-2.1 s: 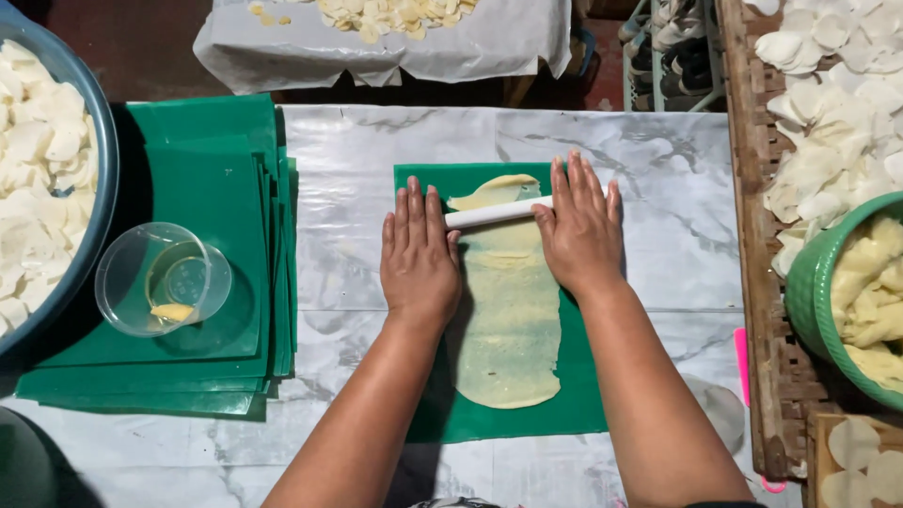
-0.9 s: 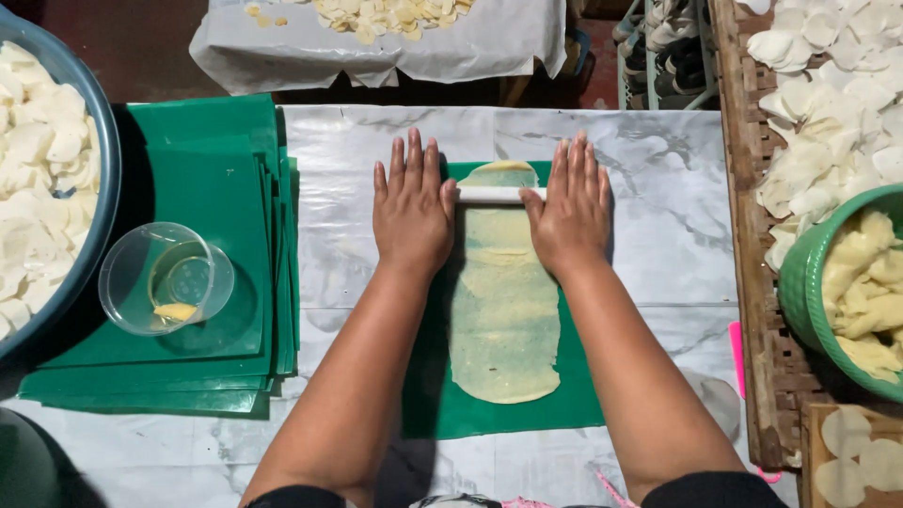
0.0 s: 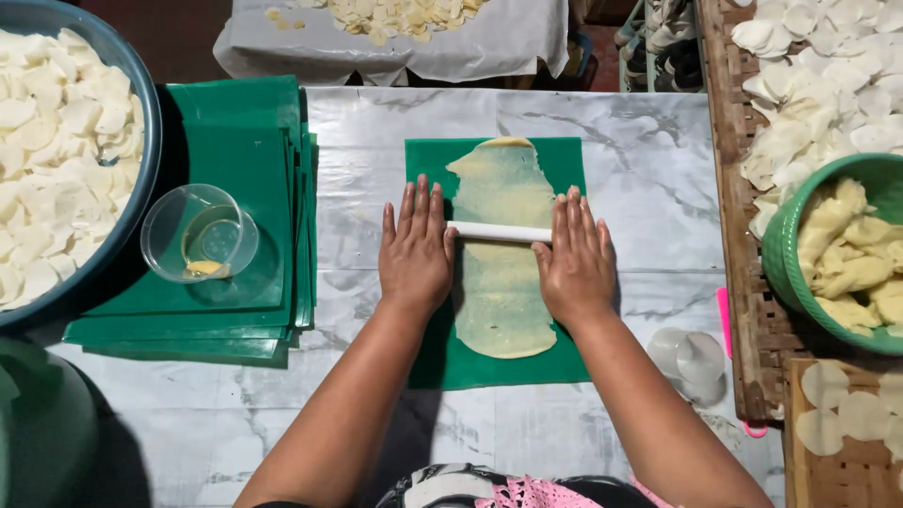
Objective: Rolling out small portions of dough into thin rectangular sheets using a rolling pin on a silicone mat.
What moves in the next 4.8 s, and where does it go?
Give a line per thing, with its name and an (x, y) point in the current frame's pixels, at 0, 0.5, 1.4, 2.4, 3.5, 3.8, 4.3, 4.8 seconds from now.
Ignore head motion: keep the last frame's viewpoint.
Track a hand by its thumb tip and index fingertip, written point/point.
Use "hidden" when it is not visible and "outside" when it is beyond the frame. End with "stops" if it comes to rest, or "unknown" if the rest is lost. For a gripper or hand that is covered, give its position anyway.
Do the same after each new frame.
white rolling pin: (499, 233) (500, 256) (502, 305) (509, 325) (532, 406) (532, 401) (530, 404) (531, 409)
elongated lump of yellow dough: (828, 219) (828, 219) (828, 219) (828, 219) (828, 219) (828, 219) (811, 195) outside
left hand: (453, 230)/(437, 189) (455, 206)/(436, 162) (449, 286)/(440, 239) (463, 280)/(441, 231) (494, 416)/(489, 375) (489, 412)/(487, 371) (488, 414)/(487, 376) (489, 416)/(488, 380)
right hand: (535, 244)/(559, 201) (538, 210)/(557, 173) (542, 286)/(554, 243) (548, 281)/(561, 240) (724, 361)/(719, 357) (861, 260)/(884, 249) (764, 213)/(803, 201) outside

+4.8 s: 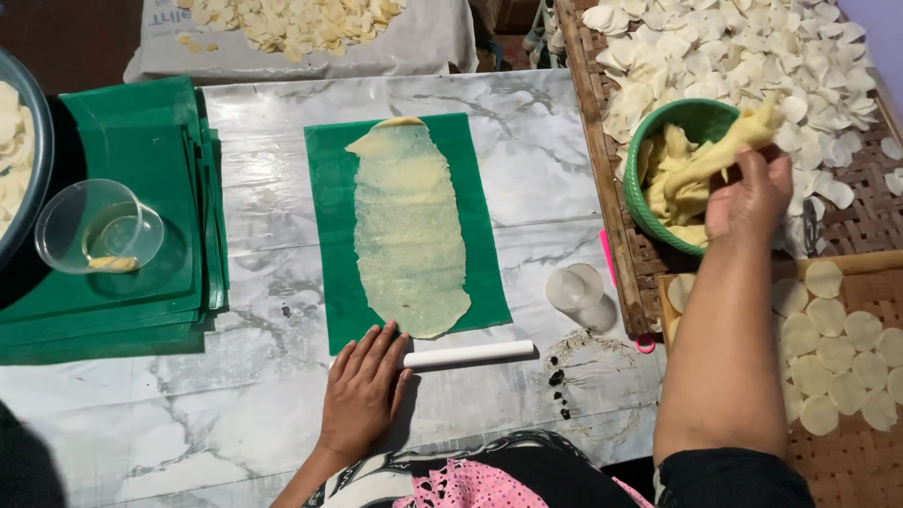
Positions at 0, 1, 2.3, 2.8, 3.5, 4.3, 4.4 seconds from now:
white rolling pin: (446, 357) (416, 356) (392, 235) (392, 253) (384, 241) (432, 272) (426, 281)
elongated lump of yellow dough: (728, 148) (376, 243) (382, 249) (382, 249) (382, 249) (402, 250) (383, 256)
left hand: (409, 370)/(406, 336) (355, 297)/(351, 264) (339, 208)/(318, 169) (339, 242)/(321, 198) (344, 223)/(322, 190) (431, 336)/(433, 325) (407, 298)/(408, 271)
right hand: (736, 153)/(754, 143) (405, 232)/(423, 223) (403, 241)/(412, 226) (411, 244)/(429, 246) (405, 222)/(420, 185) (470, 278)/(462, 258) (472, 285)/(458, 267)

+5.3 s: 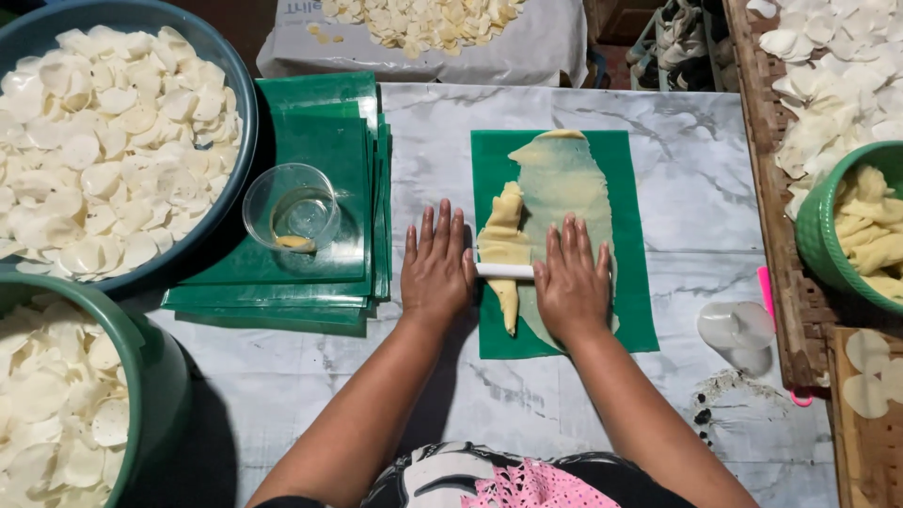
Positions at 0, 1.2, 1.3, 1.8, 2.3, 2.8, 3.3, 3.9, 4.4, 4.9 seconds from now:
white rolling pin: (514, 272) (516, 292) (509, 280) (508, 302) (511, 282) (511, 276) (504, 242) (529, 259) (620, 251) (516, 292)
elongated lump of yellow dough: (504, 250) (504, 250) (504, 250) (504, 250) (504, 250) (504, 250) (504, 250) (505, 232) (500, 225) (491, 237)
left hand: (471, 252)/(459, 212) (469, 289)/(458, 250) (469, 263)/(455, 227) (464, 318)/(453, 275) (472, 286)/(459, 246) (475, 275)/(458, 236) (468, 203)/(446, 169) (506, 344)/(517, 334) (510, 262)/(513, 258) (472, 266)/(464, 227)
right hand: (535, 264)/(550, 228) (535, 300)/(549, 258) (528, 272)/(546, 233) (531, 323)/(549, 278) (530, 283)/(549, 241) (522, 279)/(546, 235) (515, 202)/(538, 163) (573, 291)/(575, 270) (644, 297)/(654, 279) (528, 304)/(540, 262)

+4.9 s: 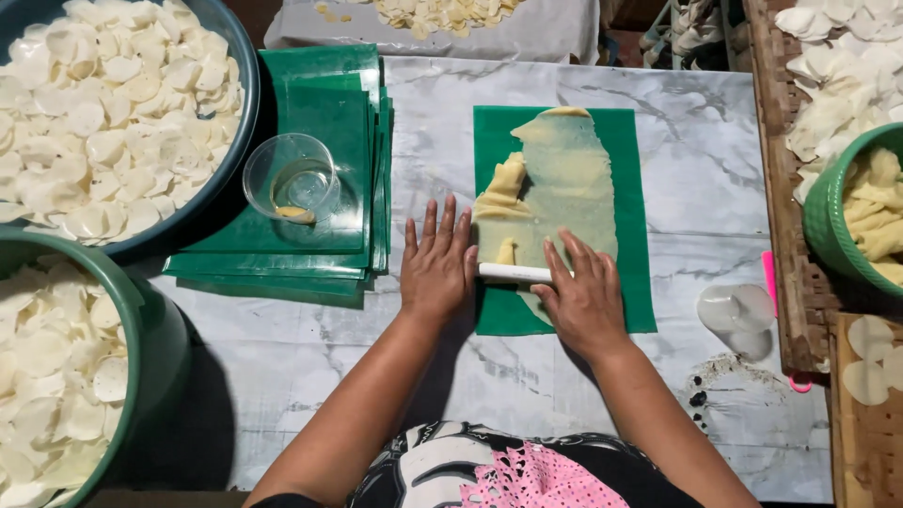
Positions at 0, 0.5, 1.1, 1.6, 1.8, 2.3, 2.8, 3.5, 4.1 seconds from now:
white rolling pin: (519, 274) (502, 257) (498, 253) (504, 287) (500, 268) (499, 283) (502, 243) (518, 300) (513, 216)
left hand: (476, 248)/(468, 210) (460, 241)/(443, 202) (460, 233)/(445, 197) (458, 286)/(453, 252) (457, 245)/(447, 211) (457, 279)/(442, 239) (456, 204)/(439, 165) (448, 304)/(465, 281) (468, 189)/(449, 158)
right hand: (532, 286)/(544, 245) (522, 257)/(542, 217) (517, 243)/(535, 204) (532, 298)/(534, 263) (523, 259)/(541, 219) (524, 281)/(545, 242) (521, 200)/(543, 161) (563, 313)/(556, 287) (536, 196)/(557, 163)

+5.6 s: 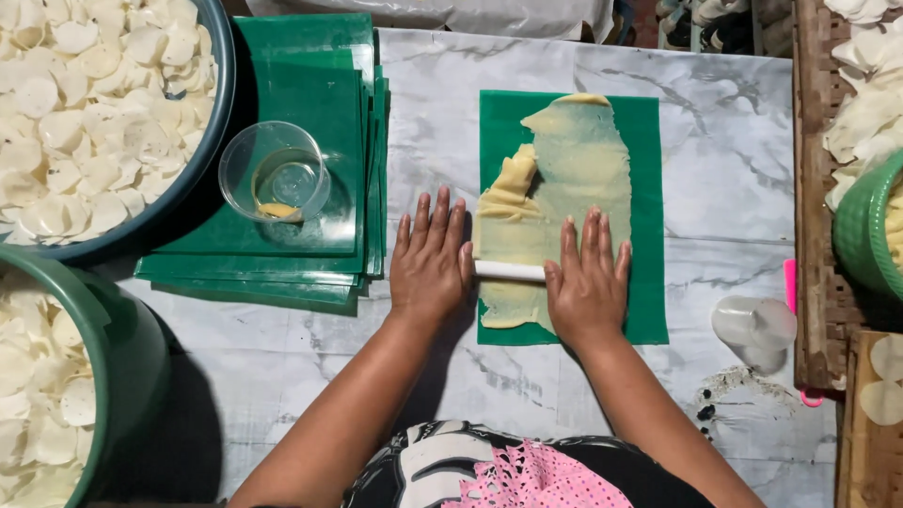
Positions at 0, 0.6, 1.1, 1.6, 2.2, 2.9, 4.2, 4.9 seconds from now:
white rolling pin: (514, 271) (514, 282) (512, 305) (509, 283) (511, 282) (514, 312) (518, 321) (527, 322)
left hand: (471, 244)/(460, 201) (470, 276)/(460, 234) (467, 286)/(456, 240) (465, 252)/(448, 208) (466, 249)/(448, 211) (462, 306)/(450, 264) (478, 295)/(463, 254) (466, 317)/(477, 303)
right hand: (546, 262)/(569, 221) (546, 280)/(570, 242) (547, 294)/(566, 253) (541, 255)/(560, 213) (547, 247)/(560, 212) (537, 318)/(567, 273) (548, 296)/(556, 256) (578, 347)/(573, 317)

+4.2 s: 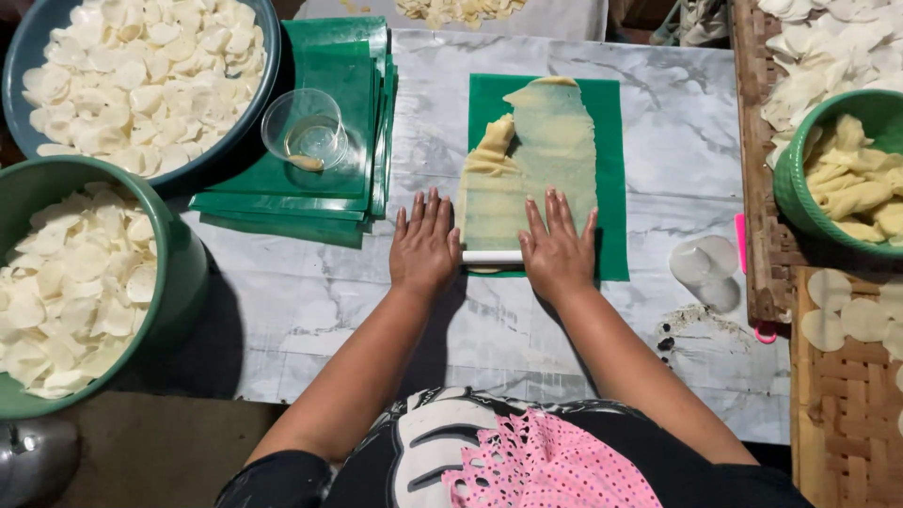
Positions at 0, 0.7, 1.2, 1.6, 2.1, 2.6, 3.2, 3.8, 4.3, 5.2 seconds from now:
white rolling pin: (494, 257) (500, 252) (497, 186) (491, 184) (496, 174) (487, 168) (489, 186) (493, 183) (488, 203) (488, 222)
left hand: (459, 231)/(447, 200) (447, 247)/(456, 235) (462, 147)/(447, 123) (457, 149)/(438, 121) (454, 146)/(444, 115) (451, 141)/(437, 111) (450, 177)/(434, 147) (458, 181)/(440, 147) (451, 160)/(429, 133) (447, 213)/(435, 178)
right hand: (519, 233)/(527, 202) (545, 277)/(540, 249) (519, 150)/(538, 120) (514, 149)/(529, 115) (516, 188)/(518, 162) (506, 147)/(531, 118) (504, 188)/(531, 149) (510, 187)/(539, 148) (510, 175)/(534, 144) (513, 223)/(537, 187)

